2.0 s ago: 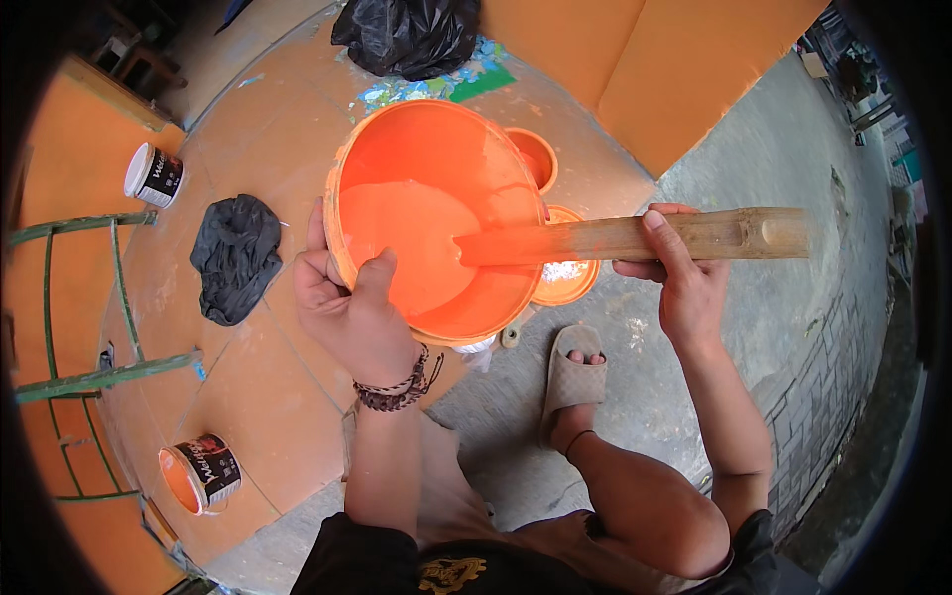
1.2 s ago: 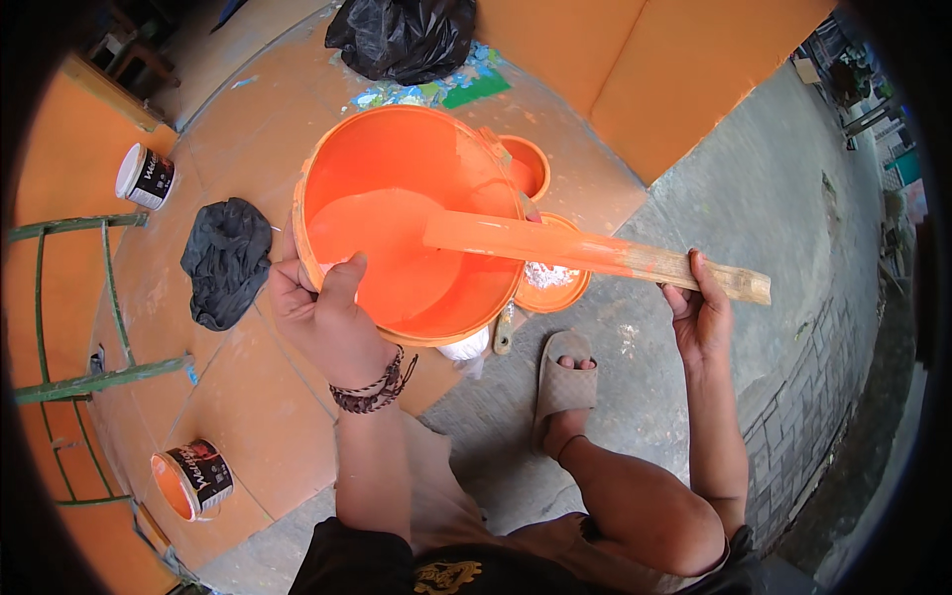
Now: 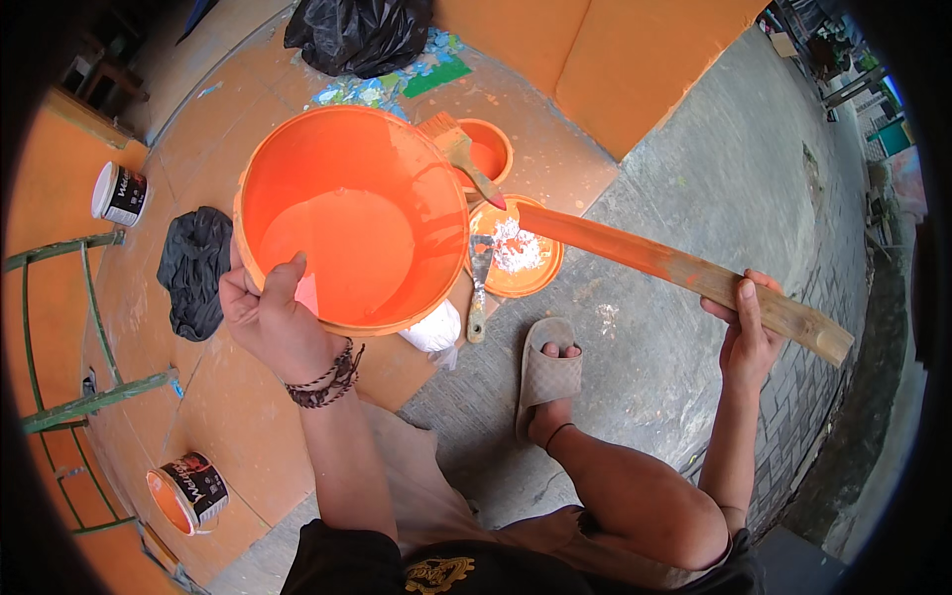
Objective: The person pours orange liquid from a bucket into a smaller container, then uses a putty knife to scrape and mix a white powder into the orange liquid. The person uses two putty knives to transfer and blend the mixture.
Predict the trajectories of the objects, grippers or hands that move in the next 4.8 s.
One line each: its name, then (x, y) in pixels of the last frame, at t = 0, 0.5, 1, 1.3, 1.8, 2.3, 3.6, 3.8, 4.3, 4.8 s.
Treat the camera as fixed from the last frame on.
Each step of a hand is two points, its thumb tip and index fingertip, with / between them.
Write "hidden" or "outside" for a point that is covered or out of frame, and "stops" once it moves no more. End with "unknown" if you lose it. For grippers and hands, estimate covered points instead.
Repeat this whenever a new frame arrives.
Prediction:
large orange plastic bucket: (351, 220) (350, 220) (356, 221) (362, 221) (369, 224) stops
paint-coated bamboo stick: (684, 271) (691, 274) (696, 272) (666, 260) (661, 235) (574, 227) (671, 264) (682, 265) (696, 264) (685, 259)
left hand: (284, 258)/(265, 272) (285, 256)/(265, 265) (294, 253)/(269, 272) (301, 251)/(273, 270) (319, 259)/(292, 275) (329, 262)/(300, 283) (309, 260)/(282, 279) stops
right hand: (748, 283)/(744, 269) (755, 290)/(752, 273) (759, 283)/(756, 267) (730, 270)/(725, 265) (758, 254)/(748, 250) (601, 199)/(593, 196) (744, 270)/(737, 261) (749, 276)/(744, 263) (770, 284)/(764, 269) (756, 271)/(751, 264)

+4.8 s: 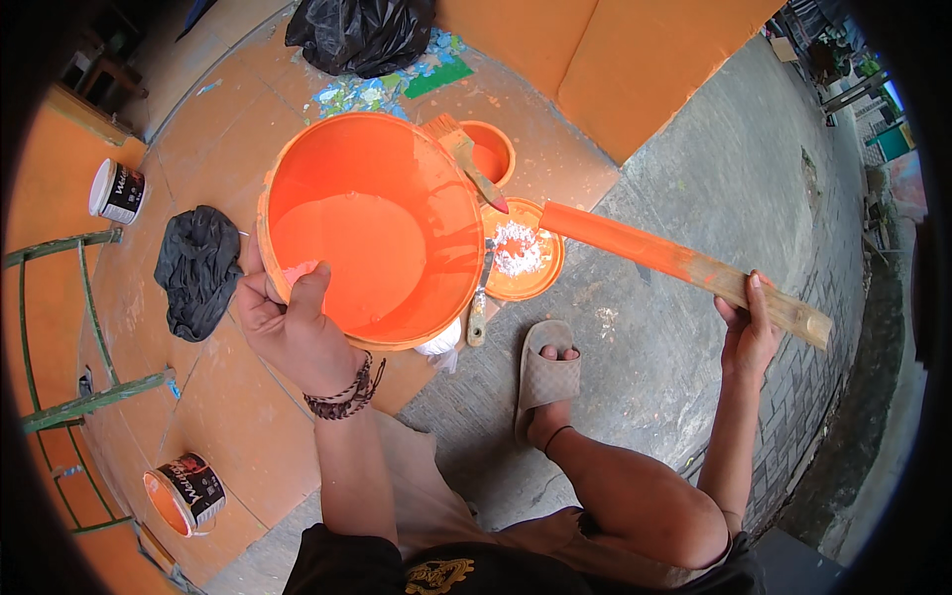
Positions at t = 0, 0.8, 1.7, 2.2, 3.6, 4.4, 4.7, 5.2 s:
paint-coated bamboo stick: (687, 265) (594, 231) (632, 258) (680, 273) (649, 276) (610, 234) (533, 248) (568, 243)
left hand: (312, 264)/(287, 283) (334, 265)/(303, 282) (306, 257)/(279, 270) (287, 260)/(268, 277) (299, 261)/(275, 280) (337, 268)/(306, 285) (341, 274)/(311, 292) (317, 271)/(287, 291)
right hand: (757, 277)/(752, 270) (622, 206)/(613, 200) (726, 274)/(713, 268) (761, 293)/(753, 284) (711, 286)/(704, 284) (657, 208)/(647, 203) (610, 225)/(600, 222) (672, 239)/(658, 237)

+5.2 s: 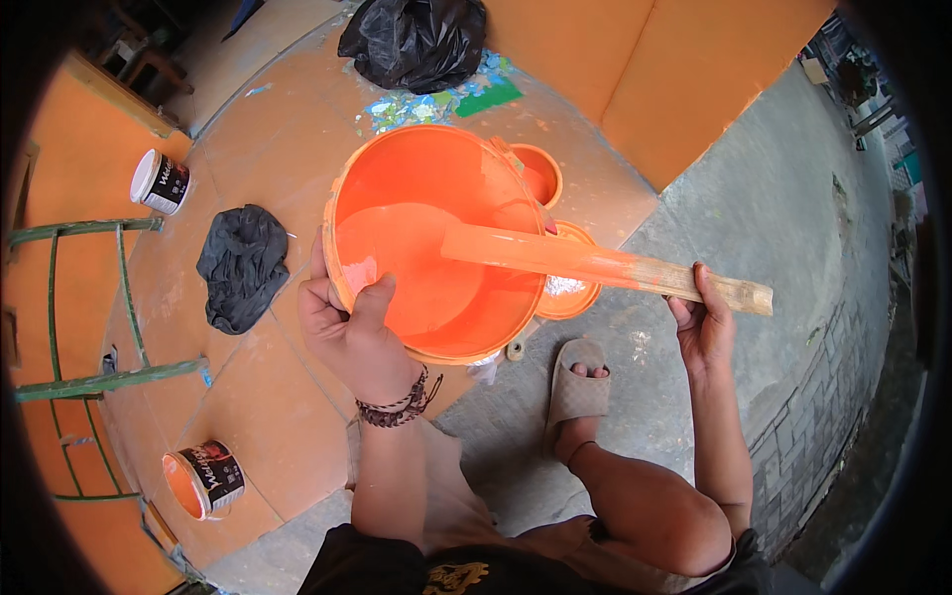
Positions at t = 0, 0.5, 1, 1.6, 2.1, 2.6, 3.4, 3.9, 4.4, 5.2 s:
large orange plastic bucket: (436, 244) (436, 239) (368, 217) (338, 174) stops
paint-coated bamboo stick: (608, 266) (681, 288) (708, 297) (710, 311) (704, 299) (687, 290) (681, 263) (582, 191) (495, 199) (496, 360)
left hand: (380, 277)/(350, 294) (371, 273)/(346, 289) (293, 263)/(281, 267) (284, 198)/(283, 191) (284, 215)/(295, 217) (340, 376)/(310, 377) (338, 367)/(315, 366) (587, 257)/(587, 213) (557, 238)/(558, 225) (550, 341)/(558, 324)
right hand: (704, 267)/(692, 264) (765, 308)/(755, 301) (769, 311)/(764, 301) (756, 328)/(759, 312) (738, 305)/(742, 288) (703, 284)/(706, 265) (645, 261)/(651, 244) (576, 243)/(598, 214) (585, 192)/(593, 149) (520, 213)/(537, 211)

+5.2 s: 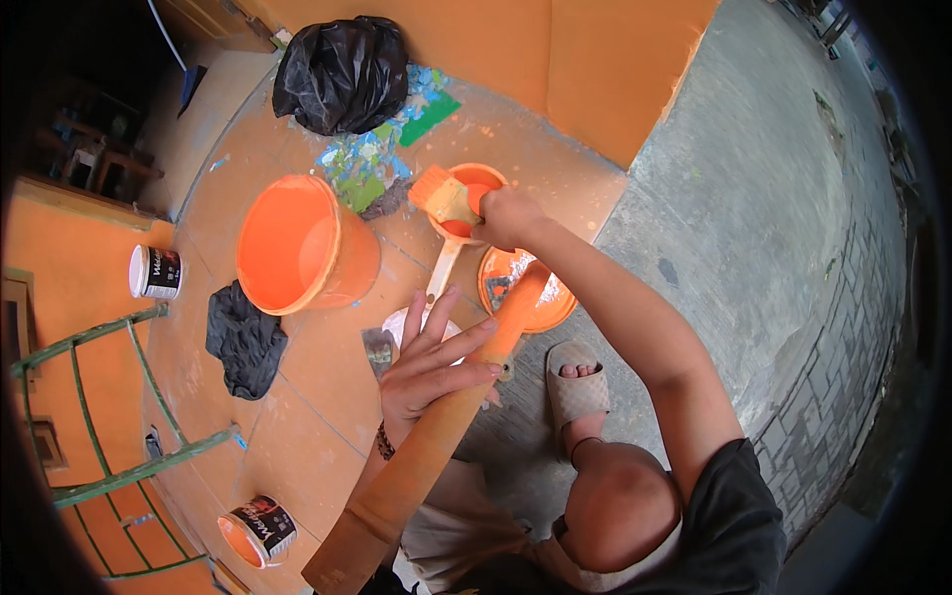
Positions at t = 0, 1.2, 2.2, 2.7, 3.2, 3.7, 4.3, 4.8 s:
paint-coated bamboo stick: (443, 419) (440, 403) (460, 378) (389, 326) (396, 308) (387, 306) (407, 313) (392, 317)
wide paintbrush with red-tipped handle: (458, 204) (535, 232) (567, 218) (595, 272) (563, 266) (588, 261) (578, 272) (575, 256)
left hand: (497, 389)/(498, 375) (506, 382)/(514, 368) (463, 357)/(459, 344) (404, 286)/(400, 276) (374, 267)/(384, 263) (359, 272)/(364, 276) (349, 294)/(364, 293) (351, 309)/(366, 310)
right hand: (478, 236)/(496, 227) (549, 134)/(547, 173) (582, 166)/(583, 187) (632, 268)/(629, 268) (607, 256)/(601, 253) (621, 252)/(619, 251) (622, 263)/(608, 267) (637, 259)/(622, 262)

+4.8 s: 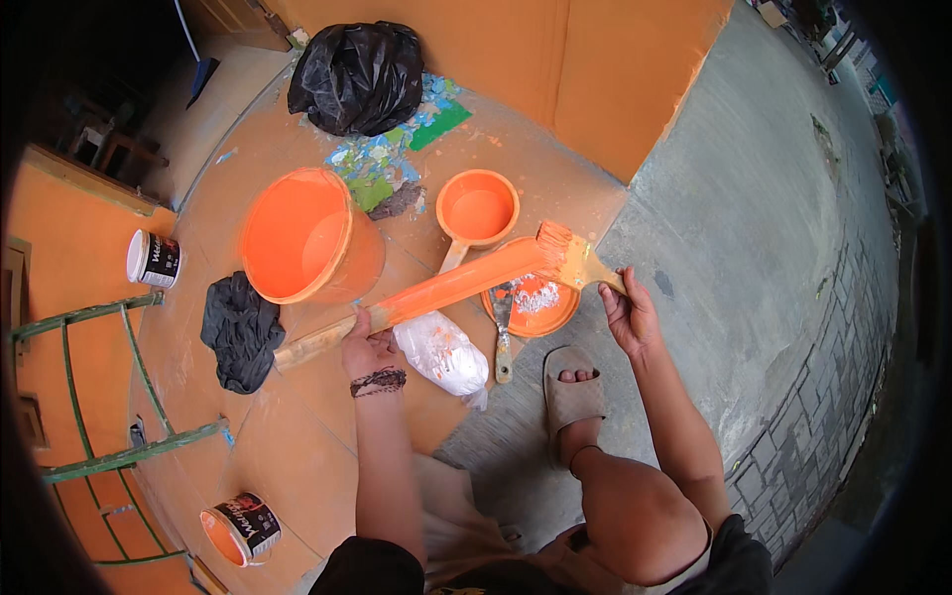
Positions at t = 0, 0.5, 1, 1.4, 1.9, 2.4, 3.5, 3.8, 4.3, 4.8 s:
paint-coated bamboo stick: (408, 303) (298, 276) (250, 264) (196, 412) (230, 542) (225, 516) (217, 532) stops
wide paintbrush with red-tipped handle: (579, 262) (621, 244) (609, 223) (633, 181) (622, 132) (575, 169) (478, 197) (486, 196) (469, 209) (469, 209)
left hand: (355, 303)/(370, 306) (261, 295)/(282, 294) (243, 253)/(268, 255) (194, 437)/(203, 428) (236, 551)/(238, 544) (230, 553)/(239, 546) (301, 398)/(339, 367) (321, 383)/(363, 349) (393, 369)/(431, 355) (488, 372)/(488, 366)
right hand: (636, 268)/(621, 271) (661, 255)/(647, 257) (657, 237)/(642, 237) (669, 208)/(654, 202) (676, 147)/(658, 142) (646, 182)/(630, 185) (513, 186)/(521, 195) (529, 198)/(543, 193) (512, 363)/(519, 353) (520, 351)/(541, 345)

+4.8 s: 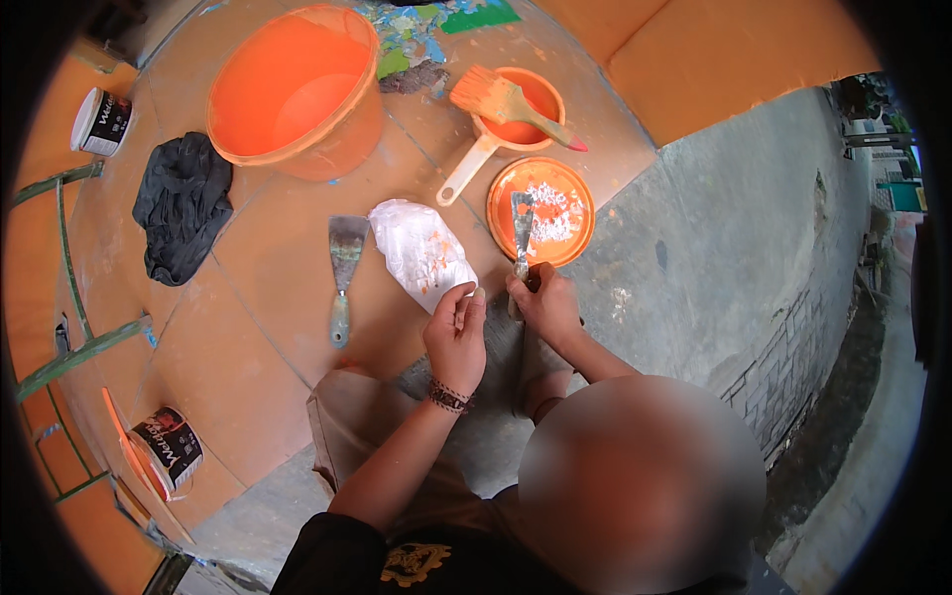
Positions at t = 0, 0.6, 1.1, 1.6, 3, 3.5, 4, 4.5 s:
narrow putty knife with yellowish handle: (521, 256) (586, 281) (593, 265) (605, 202) (543, 219) (545, 220) (536, 200) (528, 217)
left hand: (484, 297)/(480, 290) (499, 253)/(498, 258) (496, 249)/(495, 253) (503, 252)/(498, 252) (516, 272)/(504, 260) stops
right hand: (516, 280)/(536, 279) (599, 307)/(611, 295) (608, 291)/(619, 269) (613, 203)/(624, 184) (544, 229)/(554, 202) (550, 225)/(560, 202) (541, 207)/(551, 182) (533, 226)/(544, 197)

